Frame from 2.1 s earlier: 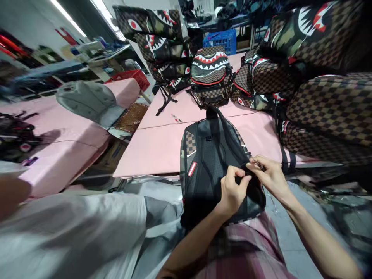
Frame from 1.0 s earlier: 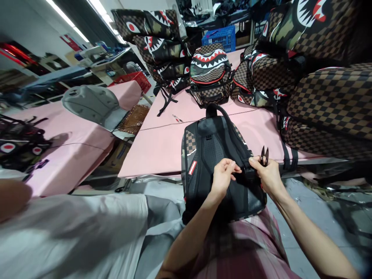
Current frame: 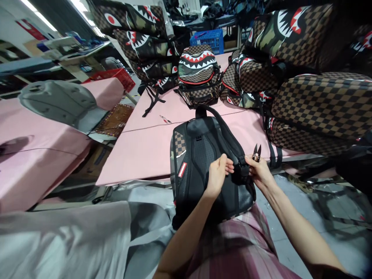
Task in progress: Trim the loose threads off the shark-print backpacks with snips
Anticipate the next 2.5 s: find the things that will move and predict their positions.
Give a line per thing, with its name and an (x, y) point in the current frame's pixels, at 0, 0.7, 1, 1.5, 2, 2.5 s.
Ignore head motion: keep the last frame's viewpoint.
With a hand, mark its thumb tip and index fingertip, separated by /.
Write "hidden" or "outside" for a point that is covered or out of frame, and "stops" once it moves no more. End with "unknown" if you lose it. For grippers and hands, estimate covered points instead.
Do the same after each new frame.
thread snips: (256, 154) (254, 154) (253, 159) (248, 172) (253, 170) (255, 169)
left hand: (225, 154)/(233, 166) (230, 160)/(233, 165) (234, 166)/(239, 168) (234, 160)/(235, 165) (237, 160)/(240, 165) (237, 160)/(240, 165)
right hand: (244, 156)/(247, 162) (242, 156)/(245, 161) (239, 160)/(240, 163) (253, 175)/(252, 170) (251, 172)/(251, 169) (251, 170)/(250, 169)

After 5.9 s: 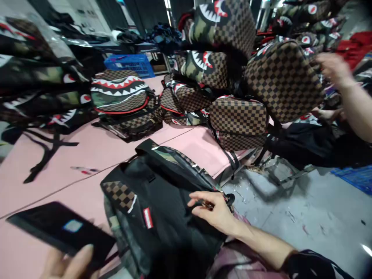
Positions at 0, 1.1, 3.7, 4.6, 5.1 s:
black-backed checkered shark backpack: (166, 213) (166, 213) (154, 233) (140, 243) (136, 255)
thread snips: (205, 205) (246, 177) (185, 200) (178, 223) (163, 242)
black smartphone: (63, 230) (230, 184) hidden hidden hidden
left hand: (105, 230)/(92, 218) (241, 207)/(235, 194) (67, 264)/(84, 250) (134, 256)/(134, 262) (120, 251)/(118, 267)
right hand: (189, 214)/(186, 198) (241, 182)/(241, 184) (173, 209)/(177, 202) (163, 239)/(166, 236) (145, 260)/(155, 260)

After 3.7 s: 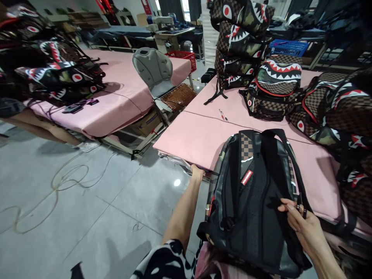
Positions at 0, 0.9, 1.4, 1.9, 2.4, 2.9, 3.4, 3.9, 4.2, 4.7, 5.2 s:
black-backed checkered shark backpack: (257, 198) (266, 200) (275, 210) (273, 204) (278, 209) (277, 212) (278, 212) (277, 211) stops
thread snips: (301, 209) (301, 224) (284, 221) (281, 212) (285, 213) (273, 221) (281, 221) (276, 216) (272, 219) (275, 222) (272, 232)
left hand: (201, 156)/(205, 157) (258, 202)/(250, 202) (273, 198)/(260, 201) (262, 219)/(255, 202) (256, 214)/(260, 207) (257, 214)/(255, 203) (258, 220)/(257, 212) (258, 225)/(262, 221) (255, 222)/(257, 220) (254, 217)/(250, 217) (258, 217)/(253, 217)
right hand: (287, 204)/(282, 198) (284, 219)/(275, 215) (271, 217)/(267, 221) (266, 211)/(268, 216) (271, 207)/(266, 206) (263, 220)/(259, 213) (268, 223)/(269, 231) (266, 216)/(268, 223) (265, 218)/(266, 225) (266, 223)/(265, 222) (261, 230)/(258, 228)

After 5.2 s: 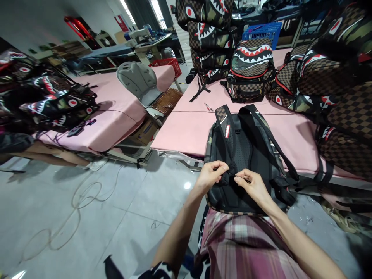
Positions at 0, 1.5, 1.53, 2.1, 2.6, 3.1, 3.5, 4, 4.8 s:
thread snips: (244, 178) (232, 180) (232, 180) (242, 169) (241, 169) (236, 180) (243, 169) (241, 170) (252, 168)
left hand: (228, 167)/(227, 170) (224, 186)/(224, 166) (224, 186)/(225, 166) (227, 179)/(231, 170) (229, 176)/(231, 176) (229, 175)/(231, 176) (228, 176)/(231, 177) (229, 176)/(232, 178) (228, 174)/(231, 169)
right hand: (235, 178)/(235, 179) (231, 180)/(224, 178) (231, 179)/(224, 179) (233, 174)/(235, 179) (232, 174)/(235, 181) (235, 178)/(230, 176) (236, 173)/(236, 178) (233, 176)/(232, 178) (244, 168)/(243, 175)

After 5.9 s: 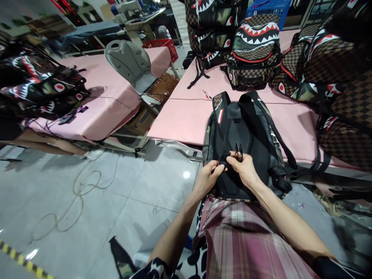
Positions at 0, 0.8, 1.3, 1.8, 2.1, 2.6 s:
black-backed checkered shark backpack: (241, 148) (238, 154) (238, 158) (251, 155) (248, 148) (248, 149)
thread snips: (239, 153) (230, 203) (318, 181) outside (359, 156) (339, 200)
left hand: (222, 166)/(223, 169) (192, 164)/(192, 164) (201, 177)/(202, 178) (262, 162)/(262, 161) (328, 159)/(323, 155) (328, 141)/(329, 140)
right hand: (227, 157)/(229, 156) (232, 204)/(228, 203) (299, 178)/(299, 170) (352, 152)/(343, 148) (348, 152)/(340, 148) (325, 195)/(324, 189)

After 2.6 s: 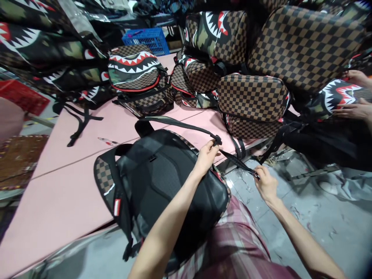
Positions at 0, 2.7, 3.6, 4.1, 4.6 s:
black-backed checkered shark backpack: (166, 192) (176, 156) (175, 156) (168, 160) (165, 163)
thread snips: (256, 175) (229, 158) (241, 165) (221, 177) (211, 196)
right hand: (248, 178)/(246, 173) (223, 159)/(226, 163) (234, 165)/(234, 167) (213, 186)/(217, 189) (198, 198)/(197, 192)

